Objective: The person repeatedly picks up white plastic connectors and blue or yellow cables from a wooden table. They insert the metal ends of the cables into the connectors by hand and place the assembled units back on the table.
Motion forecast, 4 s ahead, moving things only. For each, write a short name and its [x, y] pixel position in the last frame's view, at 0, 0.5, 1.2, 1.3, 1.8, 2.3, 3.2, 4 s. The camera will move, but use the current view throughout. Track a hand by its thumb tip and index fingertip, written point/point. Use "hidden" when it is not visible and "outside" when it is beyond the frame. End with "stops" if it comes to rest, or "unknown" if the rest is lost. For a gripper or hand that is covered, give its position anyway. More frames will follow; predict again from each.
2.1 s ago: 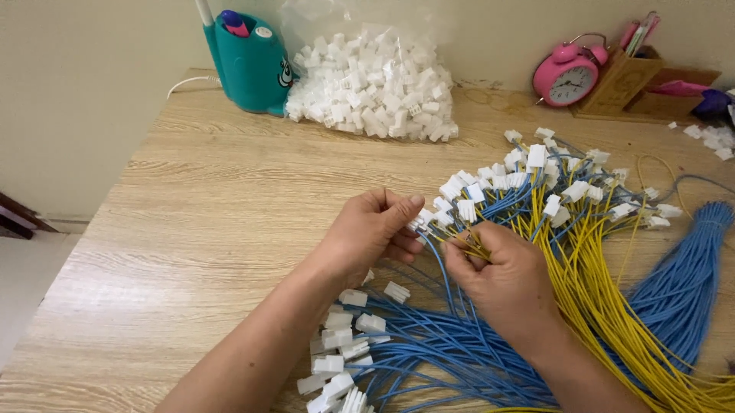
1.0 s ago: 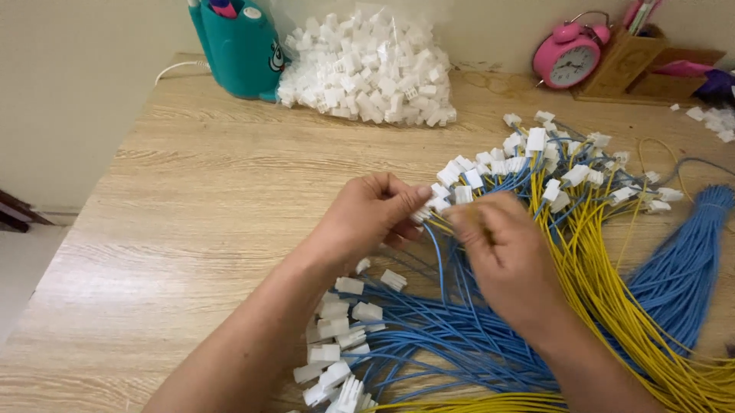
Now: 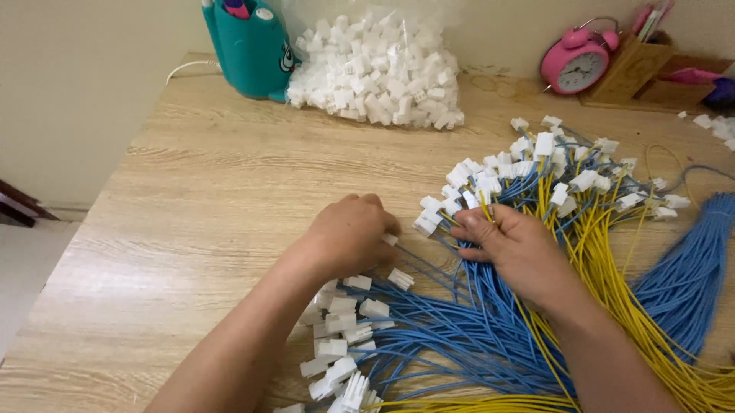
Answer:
white connector on blue cable: [390, 239] [405, 222] [408, 213] [407, 213] [427, 215] [428, 216] [429, 223] [433, 216]
small bunch of yellow cables: [493, 227] [483, 229] [474, 239] [479, 232] [499, 229] [497, 235] [498, 239] [504, 231]
left hand: [396, 251]/[396, 231] [413, 228]/[423, 222] [432, 221]/[432, 216] [432, 221]/[432, 216] [418, 212]/[435, 200] [419, 212]/[434, 202] [430, 199]/[425, 221] [425, 202]/[424, 205]
right hand: [471, 215]/[458, 217] [457, 229]/[449, 225] [449, 242]/[443, 242] [454, 229]/[450, 245] [463, 228]/[465, 228] [467, 233]/[464, 238] [466, 238]/[464, 246] [470, 227]/[473, 235]

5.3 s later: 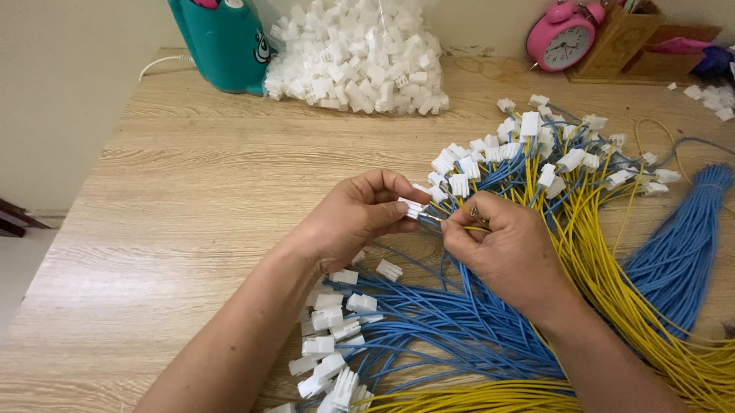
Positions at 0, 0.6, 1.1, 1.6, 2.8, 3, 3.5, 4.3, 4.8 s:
white connector on blue cable: [358, 257] [358, 257] [358, 257] [360, 235] [379, 199] [382, 199] [398, 196] stops
small bunch of yellow cables: [479, 225] [474, 226] [466, 242] [482, 217] [459, 225] [461, 225] [488, 215] [488, 216] [482, 221]
left hand: [410, 209]/[413, 195] [421, 216]/[425, 202] [415, 196]/[414, 177] [375, 246]/[367, 223] [411, 205]/[415, 201] [414, 208]/[419, 196] [391, 193]/[412, 178] [401, 191]/[399, 173] [401, 200]/[401, 178]
right hand: [447, 227]/[450, 236] [444, 227]/[446, 238] [428, 231]/[419, 230] [460, 203]/[446, 211] [449, 210]/[441, 223] [451, 213]/[447, 225] [451, 209]/[453, 208] [454, 207]/[454, 211] [451, 218]/[454, 218]

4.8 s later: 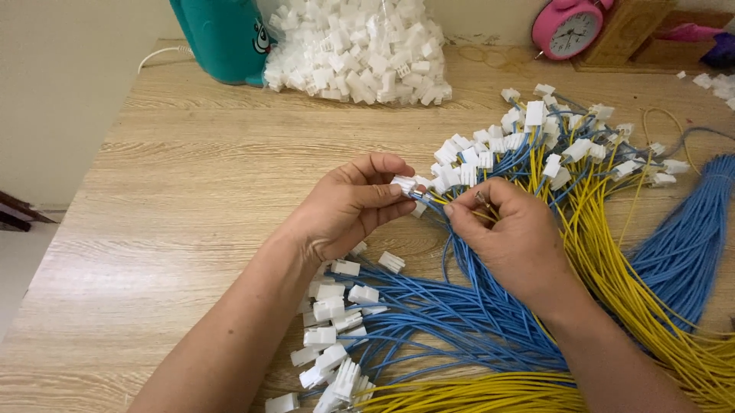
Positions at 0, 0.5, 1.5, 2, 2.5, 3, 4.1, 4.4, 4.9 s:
white connector on blue cable: [404, 185] [406, 186] [416, 191] [427, 201] [428, 197] [436, 204] [426, 194] stops
small bunch of yellow cables: [486, 211] [484, 215] [478, 223] [477, 221] [481, 217] [480, 217] [481, 269] [481, 270] [455, 236]
left hand: [403, 191]/[403, 167] [403, 192]/[403, 172] [413, 197]/[415, 177] [421, 205]/[427, 189] [425, 200]/[428, 181] [434, 207]/[438, 185] [415, 184]/[427, 183] [441, 214]/[435, 220] [431, 209]/[423, 218]
right hand: [454, 208]/[457, 208] [452, 207]/[459, 206] [451, 210]/[454, 209] [447, 218]/[450, 218] [454, 221]/[454, 223] [458, 217]/[454, 216] [440, 242]/[450, 229] [438, 241]/[451, 229] [449, 238]/[451, 240]

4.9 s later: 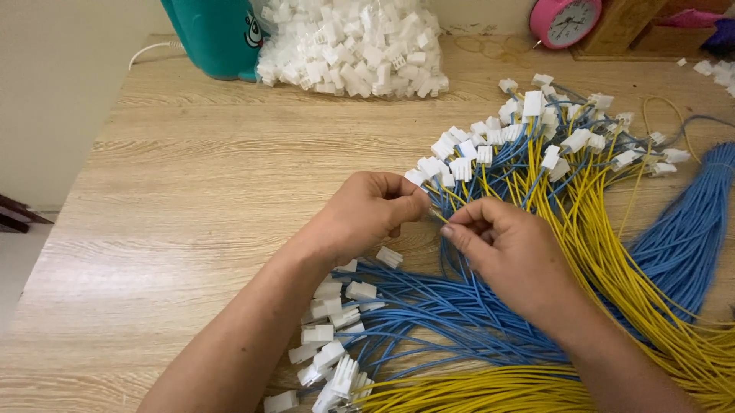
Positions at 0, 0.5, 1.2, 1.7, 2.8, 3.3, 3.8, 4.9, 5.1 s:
white connector on blue cable: hidden [391, 260] [412, 231] [415, 218] [423, 215] [430, 216] [438, 219] [424, 219] [421, 219]
small bunch of yellow cables: [454, 229] [471, 227] [481, 240] [505, 239] [504, 245] [492, 240] [492, 237] hidden hidden
left hand: [428, 202]/[420, 212] [401, 252]/[403, 248] [405, 235]/[417, 229] [420, 216]/[437, 214] [427, 215]/[440, 202] [432, 215]/[446, 206] [438, 219]/[452, 209] outside outside
right hand: [447, 232]/[450, 234] [455, 223]/[458, 224] [460, 237]/[458, 239] [479, 229]/[485, 237] [480, 236]/[484, 249] [473, 232]/[471, 238] [472, 229]/[472, 238] unknown

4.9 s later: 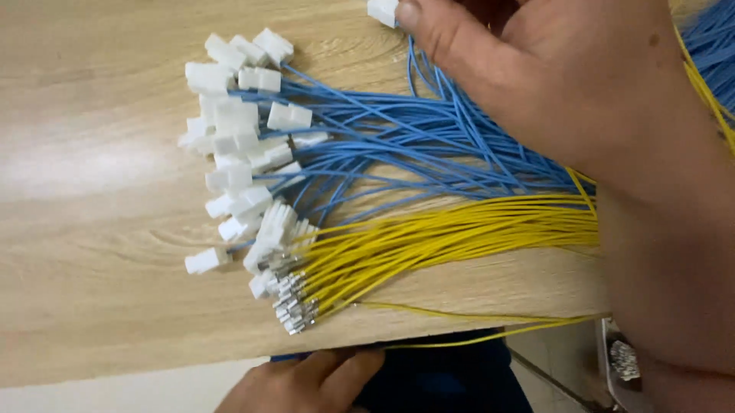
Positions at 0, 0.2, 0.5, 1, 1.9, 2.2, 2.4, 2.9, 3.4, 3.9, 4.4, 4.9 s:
thick bunch of yellow cables: [442, 229] [442, 229] [442, 229] [442, 229] [429, 174] [427, 149] [432, 132] [449, 110] [464, 26] [460, 31] outside [451, 45]
single yellow cable: [494, 336] [490, 338] [509, 362] [413, 338] [460, 291] [460, 291] [460, 291] [460, 291] hidden hidden hidden hidden
left hand: [359, 399]/[376, 344] [398, 397]/[410, 319] [430, 403]/[429, 389] [341, 350]/[354, 341] [314, 284]/[333, 242] [300, 267]/[314, 256] [288, 275]/[308, 257] [312, 272]/[281, 265] [211, 29]/outside [341, 70]/[307, 26] [373, 9]/outside outside

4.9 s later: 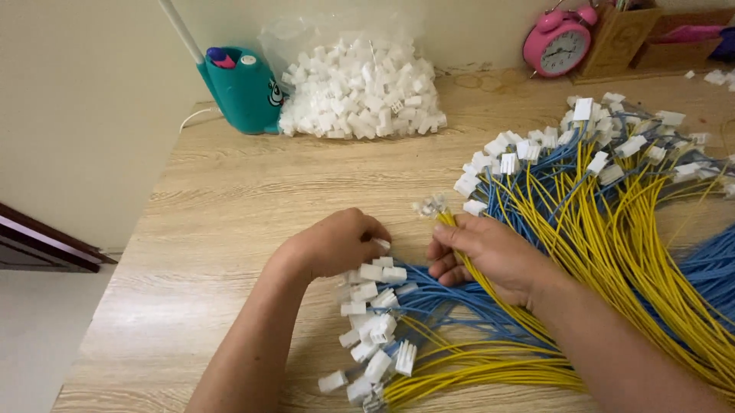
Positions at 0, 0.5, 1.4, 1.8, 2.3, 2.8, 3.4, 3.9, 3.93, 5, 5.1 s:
white connector on blue cable: [381, 244] [397, 207] [405, 221] [411, 220] [415, 219] [412, 217] [413, 218] [412, 216] [412, 217] [416, 219] [422, 222]
thick bunch of yellow cables: [477, 271] [487, 247] [487, 232] [491, 229] [485, 220] [490, 227] [483, 231] [483, 229] [482, 229] [481, 233] [478, 236]
left hand: [384, 245]/[389, 236] [392, 211]/[403, 199] [397, 206]/[410, 206] [407, 205]/[414, 210] [413, 206]/[421, 206] [402, 212]/[416, 205] [405, 213]/[418, 207] [403, 212]/[419, 206] [403, 211]/[419, 206] [408, 214]/[422, 208] [414, 216]/[426, 210]
right hand: [434, 223]/[433, 243] [443, 217]/[458, 232] [439, 219]/[453, 234] [448, 221]/[463, 228] [448, 217]/[460, 223] [448, 227]/[460, 226] [448, 231]/[458, 235] [444, 224]/[457, 240] [443, 221]/[457, 239] [449, 228]/[459, 235] [447, 230]/[460, 237]

